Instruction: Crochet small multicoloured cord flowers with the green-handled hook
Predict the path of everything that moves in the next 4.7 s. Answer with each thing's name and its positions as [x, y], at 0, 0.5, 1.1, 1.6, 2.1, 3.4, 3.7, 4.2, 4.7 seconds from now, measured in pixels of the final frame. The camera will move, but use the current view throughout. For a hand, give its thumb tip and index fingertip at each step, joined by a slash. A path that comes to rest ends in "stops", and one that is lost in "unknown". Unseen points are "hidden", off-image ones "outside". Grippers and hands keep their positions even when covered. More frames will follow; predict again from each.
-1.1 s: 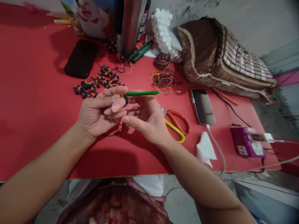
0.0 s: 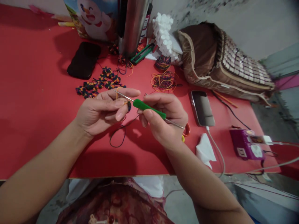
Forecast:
green-handled crochet hook: [149, 109] [155, 106] [166, 113] [143, 124] [145, 122] [156, 109] [155, 105] [151, 108] [146, 111]
unfinished multicoloured cord flower: [128, 106] [130, 114] [129, 106] [129, 97] [127, 99] [132, 116] [130, 100] [130, 99] [127, 99]
left hand: [130, 104]/[138, 95] [135, 110]/[146, 103] [139, 103]/[141, 93] [133, 94]/[132, 75] [132, 95]/[135, 77] [131, 114]/[143, 104] [129, 98]/[137, 81] [130, 96]/[138, 80] [122, 99]/[131, 81]
right hand: [140, 110]/[144, 99] [150, 100]/[149, 104] [155, 107]/[152, 109] [134, 116]/[122, 107] [133, 117]/[123, 105] [149, 104]/[146, 108] [150, 96]/[144, 97] [143, 102]/[138, 100] [137, 110]/[132, 102]

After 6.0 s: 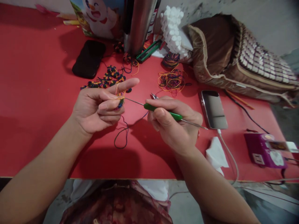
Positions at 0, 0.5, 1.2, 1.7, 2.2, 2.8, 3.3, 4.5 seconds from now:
green-handled crochet hook: [163, 112] [169, 115] [160, 106] [173, 113] [171, 115] [162, 118] [149, 124] [161, 107]
unfinished multicoloured cord flower: [121, 102] [117, 115] [135, 110] [136, 117] [135, 106] [135, 101] [140, 98] [138, 108]
left hand: [114, 98]/[136, 82] [114, 106]/[140, 103] [132, 109]/[149, 94] [138, 115]/[155, 104] [140, 105]/[146, 90] [143, 100]/[144, 85] [142, 96]/[145, 78] [136, 105]/[145, 93]
right hand: [152, 109]/[149, 101] [159, 114]/[154, 107] [159, 98]/[150, 100] [163, 105]/[159, 110] [156, 106]/[152, 114] [147, 116]/[138, 112] [134, 118]/[128, 107] [157, 96]/[152, 102]

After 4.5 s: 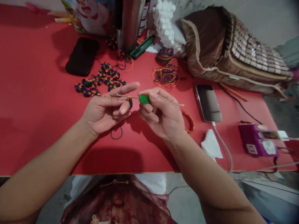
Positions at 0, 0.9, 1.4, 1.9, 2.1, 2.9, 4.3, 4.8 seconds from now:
green-handled crochet hook: [152, 100] [151, 101] [142, 110] [148, 109] [154, 106] [163, 105] [149, 101] [154, 107]
unfinished multicoloured cord flower: [130, 103] [123, 95] [129, 95] [122, 93] [120, 92] [118, 113] [132, 106] [134, 114]
left hand: [128, 99]/[137, 87] [124, 90]/[130, 74] [127, 91]/[132, 72] [122, 87]/[127, 72] [120, 87]/[126, 71] [119, 106]/[146, 95] [133, 103]/[143, 85] [137, 108]/[151, 93]
right hand: [147, 89]/[143, 96] [145, 90]/[139, 94] [132, 107]/[126, 99] [140, 109]/[136, 95] [145, 99]/[140, 94] [157, 93]/[150, 104] [143, 89]/[142, 96] [151, 95]/[146, 107]

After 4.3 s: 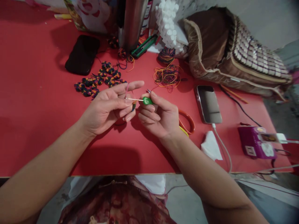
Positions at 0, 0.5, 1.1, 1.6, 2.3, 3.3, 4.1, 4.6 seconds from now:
green-handled crochet hook: [150, 102] [156, 109] [154, 104] [165, 102] [171, 103] [142, 120] [163, 100] [154, 100]
unfinished multicoloured cord flower: [133, 107] [136, 115] [135, 112] [132, 106] [132, 100] [131, 94] [130, 107] [135, 100]
left hand: [135, 104]/[146, 86] [139, 109]/[153, 94] [137, 106]/[149, 89] [137, 101]/[144, 85] [139, 96]/[139, 83] [136, 92]/[128, 60] [129, 97]/[143, 84] [135, 97]/[143, 77]
right hand: [145, 90]/[144, 97] [154, 97]/[148, 108] [152, 91]/[146, 103] [162, 83]/[157, 99] [159, 88]/[156, 98] [131, 114]/[124, 100] [156, 87]/[157, 97] [153, 86]/[147, 94]

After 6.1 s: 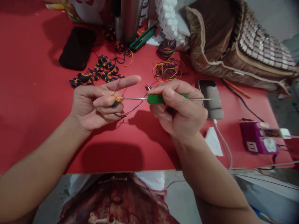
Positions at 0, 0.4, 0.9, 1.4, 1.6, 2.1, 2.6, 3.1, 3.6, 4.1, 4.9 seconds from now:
green-handled crochet hook: [168, 98] [152, 96] [152, 94] [151, 93] [148, 84] [147, 82] [150, 94] [149, 97] [146, 96] [140, 92] [148, 107]
unfinished multicoloured cord flower: [117, 101] [130, 101] [132, 98] [130, 99] [128, 96] [130, 95] [130, 97] [128, 99] [128, 96] [119, 93] [125, 100]
left hand: [111, 95]/[136, 79] [129, 97]/[143, 81] [131, 95]/[143, 82] [131, 88]/[137, 92] [124, 86]/[132, 85] [122, 87]/[130, 84] [130, 84]/[135, 86] [128, 86]/[135, 88] [122, 84]/[130, 83] [112, 84]/[120, 78] [129, 93]/[128, 91]
right hand: [163, 78]/[152, 92] [156, 75]/[144, 91] [149, 79]/[144, 89] [134, 86]/[141, 91] [127, 95]/[134, 99] [128, 97]/[137, 100] [126, 98]/[133, 104] [135, 85]/[138, 92] [128, 95]/[133, 90] [205, 106]/[211, 88] [123, 100]/[122, 91]

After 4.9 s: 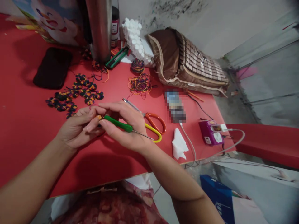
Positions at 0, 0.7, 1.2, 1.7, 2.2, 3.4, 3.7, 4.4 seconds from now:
green-handled crochet hook: [118, 124] [123, 112] [122, 113] [123, 115] [126, 111] stops
unfinished multicoloured cord flower: [100, 118] [107, 112] [106, 113] [106, 114] [108, 113] [108, 111] [109, 113] [110, 114]
left hand: [104, 111]/[101, 111] [106, 111]/[110, 105] [104, 110]/[107, 108] [109, 110]/[108, 113] [108, 107]/[108, 107] [110, 111]/[104, 109] [110, 113]/[107, 111] [109, 108]/[108, 116]
right hand: [95, 122]/[94, 113] [111, 105]/[111, 100] [111, 106]/[112, 106] [106, 113]/[109, 109] [109, 108]/[115, 105] [108, 107]/[115, 106] [109, 109]/[116, 106] [112, 105]/[116, 106]

